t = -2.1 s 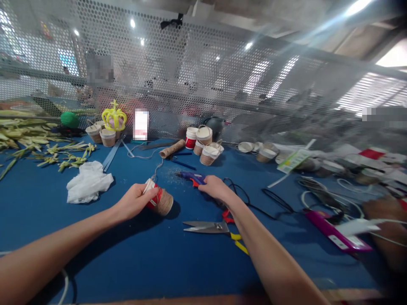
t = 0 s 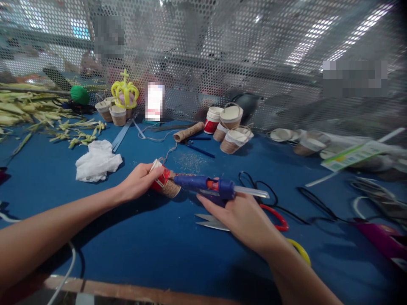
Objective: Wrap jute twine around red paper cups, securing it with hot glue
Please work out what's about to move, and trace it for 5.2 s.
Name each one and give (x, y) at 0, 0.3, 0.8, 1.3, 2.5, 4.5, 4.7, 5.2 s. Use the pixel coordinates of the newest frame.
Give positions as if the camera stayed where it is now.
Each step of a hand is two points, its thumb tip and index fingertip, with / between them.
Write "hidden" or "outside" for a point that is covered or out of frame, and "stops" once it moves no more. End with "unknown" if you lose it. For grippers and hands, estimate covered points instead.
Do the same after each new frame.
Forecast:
blue hot glue gun: (207, 186) (207, 186) (208, 187) (211, 183) (211, 184) (214, 184) (214, 184) (223, 162)
left hand: (166, 168)/(169, 180) (166, 168)/(169, 181) (166, 169)/(171, 181) (165, 171)/(165, 183) (165, 171)/(167, 182) (165, 173)/(163, 188) (165, 172)/(162, 189) (164, 173)/(158, 187)
right hand: (202, 194)/(198, 195) (202, 197)/(196, 197) (202, 195)/(196, 197) (201, 193)/(217, 210) (205, 192)/(199, 193) (207, 189)/(202, 193) (208, 190)/(201, 195) (215, 171)/(217, 171)

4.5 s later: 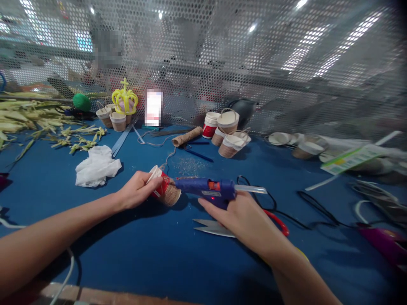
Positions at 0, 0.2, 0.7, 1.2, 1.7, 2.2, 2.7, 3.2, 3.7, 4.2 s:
red paper cup partly wrapped in twine: (165, 188) (165, 188) (165, 187) (166, 188) (174, 203) stops
blue hot glue gun: (209, 188) (208, 188) (219, 166) (210, 170) (215, 177) stops
jute twine strand: (169, 157) (169, 157) (169, 157) (169, 157) (170, 165) (183, 181) (184, 184) (183, 184) (181, 179) (180, 177)
left hand: (163, 177)/(160, 193) (163, 177)/(159, 193) (161, 178)/(156, 192) (161, 178)/(158, 192) (168, 195)/(157, 209) (170, 187)/(166, 199) (169, 187)/(168, 201) (167, 190)/(166, 203) (167, 195)/(159, 210) (166, 195)/(153, 212)
right hand: (203, 193)/(199, 197) (204, 194)/(197, 200) (211, 175)/(214, 175) (208, 173)/(221, 180) (168, 168)/(155, 179) (184, 170)/(184, 171) (188, 171)/(188, 176) (184, 173)/(185, 180) (178, 179)/(181, 187) (174, 181)/(178, 189)

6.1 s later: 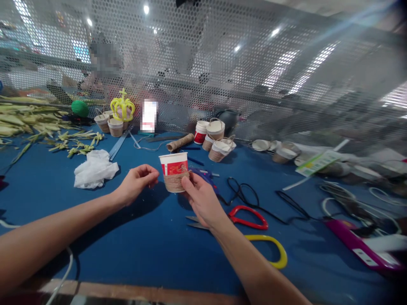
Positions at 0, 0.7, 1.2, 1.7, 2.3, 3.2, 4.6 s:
red paper cup partly wrapped in twine: (175, 172) (177, 170) (169, 172) (172, 177) (168, 179) (167, 175) (158, 153)
scissors with red and yellow handles: (231, 223) (231, 223) (231, 223) (231, 223) (231, 223) (231, 223) (224, 227)
left hand: (161, 173)/(156, 176) (161, 170)/(158, 181) (172, 186)/(172, 180) (173, 190)/(174, 182) (174, 195)/(176, 182) (170, 187)/(173, 180) (158, 154)/(161, 163)
right hand: (182, 176)/(176, 171) (185, 173)/(176, 169) (180, 177)/(172, 173) (189, 171)/(181, 173) (182, 176)/(183, 182) (181, 175)/(178, 178) (234, 249)/(221, 224)

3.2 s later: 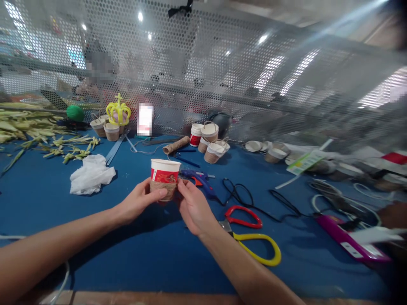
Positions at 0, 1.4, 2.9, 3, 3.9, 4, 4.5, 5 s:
red paper cup partly wrapped in twine: (164, 179) (155, 157) (151, 168) (151, 168) (152, 170) (152, 170) (156, 170) (154, 176)
scissors with red and yellow handles: (226, 227) (220, 228) (189, 183) stops
left hand: (167, 191)/(170, 183) (154, 158)/(157, 167) (154, 180)/(150, 163) (154, 180)/(150, 164) (152, 176)/(151, 166) (152, 176)/(151, 167) (147, 169)/(153, 170) (153, 173)/(156, 175)
right hand: (177, 178)/(175, 181) (230, 249)/(217, 225) (176, 206)/(186, 181) (176, 205)/(186, 181) (178, 200)/(186, 183) (179, 199)/(186, 183) (180, 196)/(185, 184) (175, 205)/(186, 182)

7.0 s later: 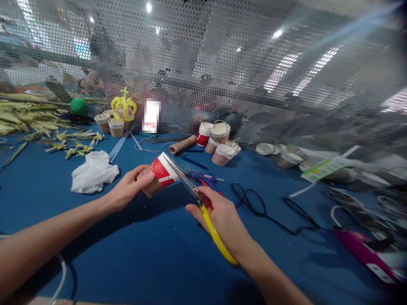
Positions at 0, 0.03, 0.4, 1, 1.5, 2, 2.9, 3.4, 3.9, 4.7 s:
left hand: (155, 171)/(160, 171) (154, 170)/(161, 172) (156, 172)/(162, 177) (157, 174)/(160, 173) (154, 168)/(160, 172) (158, 176)/(159, 171) (157, 175)/(159, 182) (150, 165)/(160, 177) (156, 173)/(162, 170) (156, 173)/(163, 176)
right hand: (186, 204)/(193, 194) (187, 204)/(193, 194) (182, 211)/(193, 190) (185, 205)/(193, 195) (183, 210)/(193, 195) (183, 210)/(191, 195) (182, 210)/(190, 194) (185, 204)/(192, 194) (182, 211)/(191, 196) (180, 216)/(191, 195)

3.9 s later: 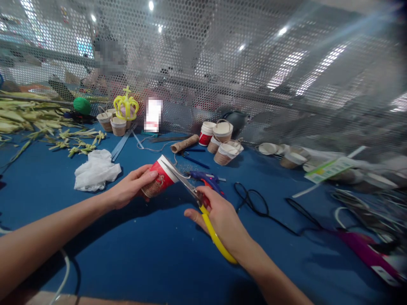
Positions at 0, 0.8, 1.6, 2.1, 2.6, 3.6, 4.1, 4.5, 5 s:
left hand: (158, 172)/(164, 169) (158, 172)/(165, 175) (156, 168)/(162, 164) (160, 176)/(163, 166) (157, 170)/(164, 168) (159, 174)/(160, 164) (162, 178)/(158, 163) stops

